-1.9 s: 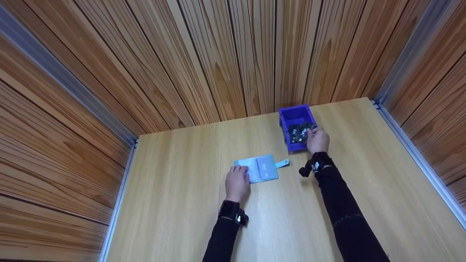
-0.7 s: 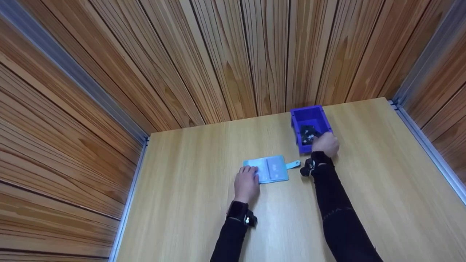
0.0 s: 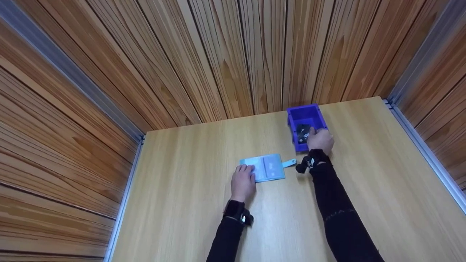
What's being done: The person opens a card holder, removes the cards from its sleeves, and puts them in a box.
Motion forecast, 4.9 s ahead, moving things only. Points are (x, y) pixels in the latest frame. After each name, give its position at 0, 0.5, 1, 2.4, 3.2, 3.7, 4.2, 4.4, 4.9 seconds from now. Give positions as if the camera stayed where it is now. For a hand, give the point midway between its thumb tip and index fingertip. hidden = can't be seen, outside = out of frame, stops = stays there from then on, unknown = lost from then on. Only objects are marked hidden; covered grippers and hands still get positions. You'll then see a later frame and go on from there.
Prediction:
left hand: (258, 170) (258, 170) (258, 170) (254, 166) (255, 169) (254, 169) (268, 170) stops
right hand: (316, 132) (282, 139) (274, 165) (265, 172) (277, 166) stops

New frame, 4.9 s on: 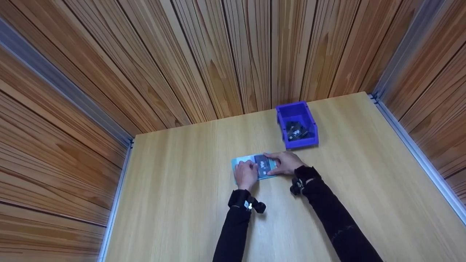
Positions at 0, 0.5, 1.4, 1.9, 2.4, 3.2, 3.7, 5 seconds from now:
black VIP card: (261, 164) (250, 166) (246, 162) (255, 158) (272, 135) (298, 130) stops
left hand: (259, 166) (247, 166) (243, 165) (252, 162) (248, 169) (247, 171) unknown
right hand: (269, 164) (270, 165) (269, 155) (262, 159) (279, 135) (306, 128) stops

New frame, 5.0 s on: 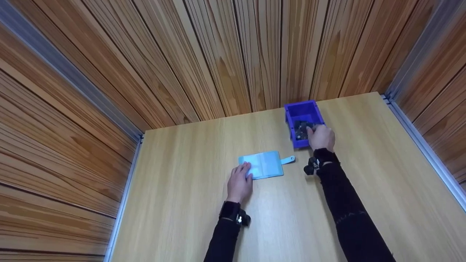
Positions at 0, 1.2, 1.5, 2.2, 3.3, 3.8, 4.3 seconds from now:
left hand: (254, 168) (254, 169) (254, 169) (254, 169) (246, 161) (252, 169) (251, 168)
right hand: (313, 131) (276, 164) (276, 164) (275, 165) (264, 162) (256, 171) (268, 165)

